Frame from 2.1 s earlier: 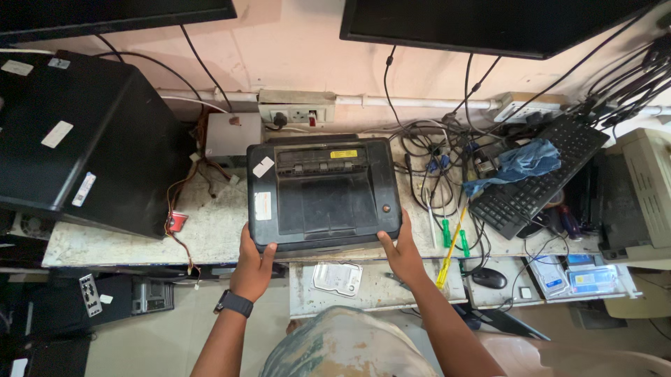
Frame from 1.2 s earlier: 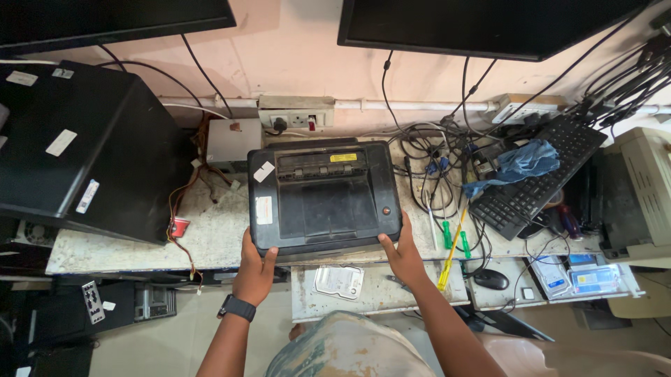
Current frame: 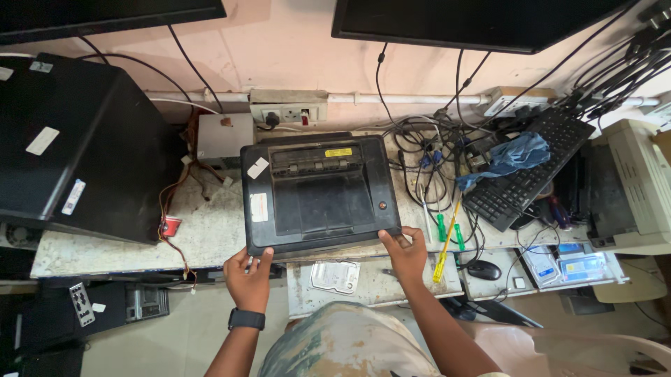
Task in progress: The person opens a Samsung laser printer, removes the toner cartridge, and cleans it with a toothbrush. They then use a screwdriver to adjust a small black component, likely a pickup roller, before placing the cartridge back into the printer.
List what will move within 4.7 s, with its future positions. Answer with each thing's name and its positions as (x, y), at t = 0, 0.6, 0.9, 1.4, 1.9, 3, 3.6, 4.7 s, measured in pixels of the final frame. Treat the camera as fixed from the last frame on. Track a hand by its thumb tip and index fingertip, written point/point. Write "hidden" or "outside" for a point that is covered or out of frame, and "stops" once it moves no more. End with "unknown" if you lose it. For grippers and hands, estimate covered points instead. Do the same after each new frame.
white and blue toothbrush: (426, 215) (426, 215) (426, 215) (426, 215) (426, 215) (426, 215) (426, 215) (432, 177)
left hand: (269, 252)/(252, 246) (264, 250)/(248, 256) (264, 249)/(248, 259) (265, 253)/(250, 260) (268, 265)/(249, 259) (272, 243)/(241, 234) (273, 243)/(245, 231) (273, 242)/(250, 229)
right hand: (384, 235)/(399, 231) (388, 233)/(401, 231) (389, 233)/(402, 232) (388, 235)/(395, 247) (389, 241)/(408, 230) (387, 241)/(390, 225) (390, 236)/(401, 218) (435, 200)/(438, 186)

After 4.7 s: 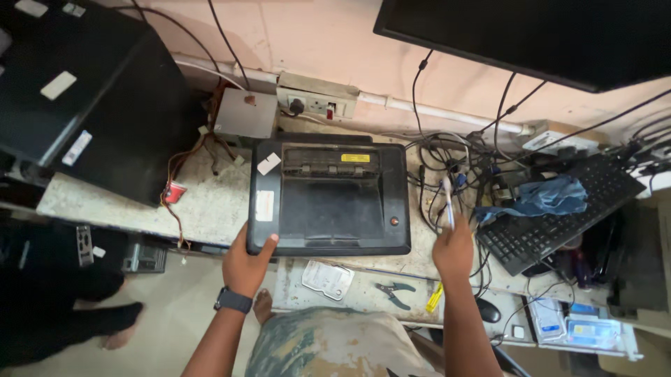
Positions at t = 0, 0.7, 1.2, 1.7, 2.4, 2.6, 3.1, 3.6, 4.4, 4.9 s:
white and blue toothbrush: (449, 205) (335, 184) (305, 188) (360, 186) (444, 238) (450, 242) stops
left hand: (275, 238)/(255, 220) (275, 215)/(250, 193) (275, 216)/(251, 194) (278, 221)/(256, 199) (271, 252)/(247, 240) (270, 252)/(248, 246) (269, 246)/(248, 249) (264, 257)/(256, 259) (270, 287)/(249, 276) (283, 252)/(241, 228)
right hand: (446, 229)/(453, 215) (346, 202)/(345, 193) (315, 202)/(314, 191) (370, 197)/(371, 200) (422, 233)/(423, 229) (399, 245)/(404, 240) (401, 242)/(407, 242) (400, 254)/(406, 256) (377, 282)/(394, 264) (383, 246)/(402, 241)

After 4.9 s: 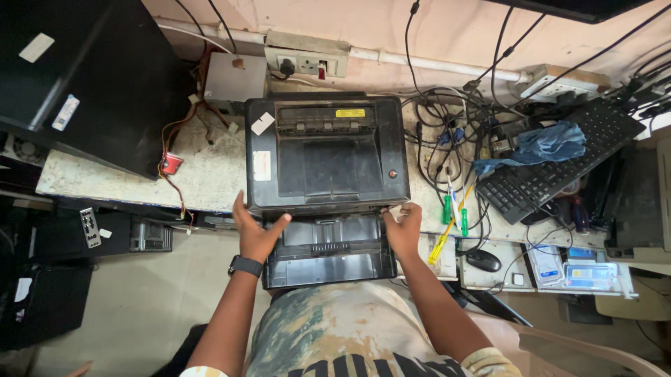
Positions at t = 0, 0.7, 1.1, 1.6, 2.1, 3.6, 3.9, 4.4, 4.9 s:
black laser printer: (327, 173) (331, 160) stops
left hand: (284, 219)/(239, 196) (280, 189)/(251, 171) (278, 189)/(249, 171) (287, 199)/(254, 181) (315, 196)/(281, 161) (289, 241)/(289, 234) (289, 243)/(290, 241) (284, 257)/(286, 257) (277, 250)/(286, 241)
right hand: (387, 209)/(405, 203) (394, 179)/(406, 177) (365, 192)/(366, 201) (347, 183)/(342, 180) (350, 180)/(346, 177) (345, 181)/(341, 173) (349, 172)/(345, 170) (351, 150)/(342, 161) (349, 133)/(346, 154)

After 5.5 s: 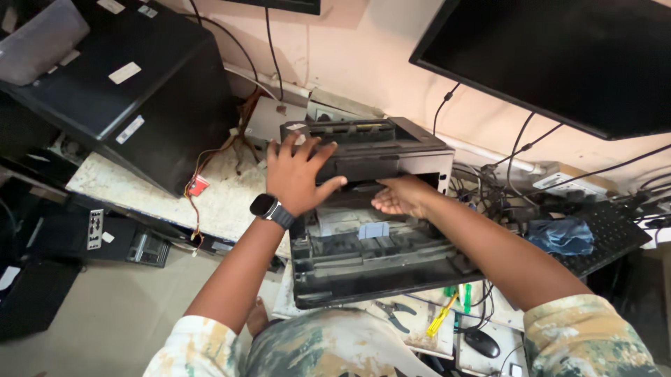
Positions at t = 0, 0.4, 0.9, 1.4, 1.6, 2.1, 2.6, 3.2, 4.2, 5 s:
left hand: (344, 183)/(329, 144) (344, 166)/(326, 139) (344, 164)/(325, 136) (344, 165)/(326, 135) (343, 167)/(326, 135) (341, 165)/(324, 135) (340, 163)/(324, 134) (341, 163)/(324, 133) (341, 167)/(324, 137) (341, 168)/(324, 138)
right hand: (379, 179)/(377, 198) (361, 197)/(364, 181) (366, 194)/(365, 194) (373, 193)/(361, 180) (373, 201)/(357, 187) (379, 204)/(372, 188) (383, 194)/(370, 178) (379, 187)/(368, 175) (381, 208)/(362, 194) (360, 200)/(364, 190)

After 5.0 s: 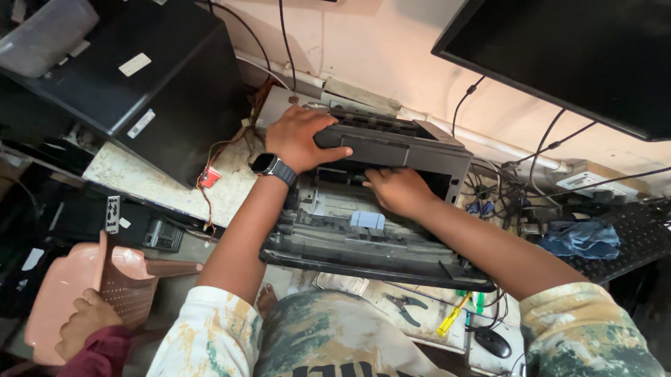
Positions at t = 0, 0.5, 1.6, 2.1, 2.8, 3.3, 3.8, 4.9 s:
black laser printer: (373, 190) (375, 186) (364, 199) (366, 198) (369, 197) (370, 197) (366, 198) (362, 192)
white and blue toothbrush: hidden hidden hidden hidden hidden (472, 271) (470, 268) (368, 214)
black toner cartridge: (362, 179) (370, 177) (535, 127) (495, 208) (456, 228) stops
left hand: (348, 153)/(332, 122) (348, 149)/(334, 119) (340, 178)/(328, 147) (341, 176)/(329, 144) (342, 169)/(332, 139) (335, 179)/(331, 138) (333, 171)/(328, 134) (330, 174)/(328, 134)
right hand: (367, 186)/(372, 177) (372, 187)/(376, 173) (658, 235)/(657, 224) (519, 216)/(529, 212) (455, 221)/(459, 218) (477, 241)/(478, 240) (460, 271)/(470, 279) (392, 231)/(380, 223)

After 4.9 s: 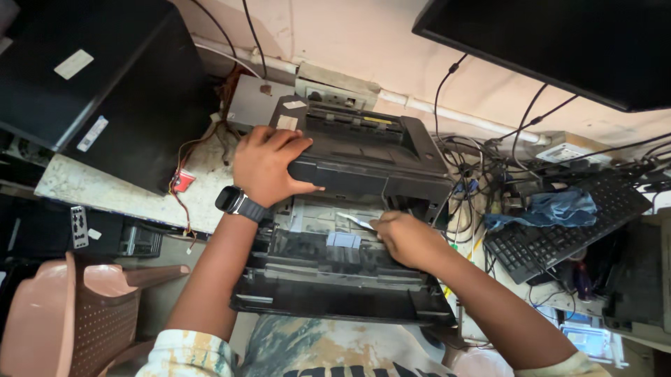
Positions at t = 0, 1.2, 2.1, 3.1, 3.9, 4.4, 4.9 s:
white and blue toothbrush: (360, 222) (380, 210) (474, 239) (470, 246) stops
left hand: (314, 184)/(307, 141) (314, 182)/(307, 141) (315, 181)/(309, 142) (316, 205)/(291, 148) (307, 207)/(271, 174) (310, 222)/(276, 196) (266, 261)/(239, 259)
right hand: (386, 235)/(373, 226) (399, 227)/(391, 220) (476, 251)/(478, 245) (438, 200)/(428, 189) (424, 215)/(418, 203) (408, 229)/(406, 219) (403, 250)/(407, 243)

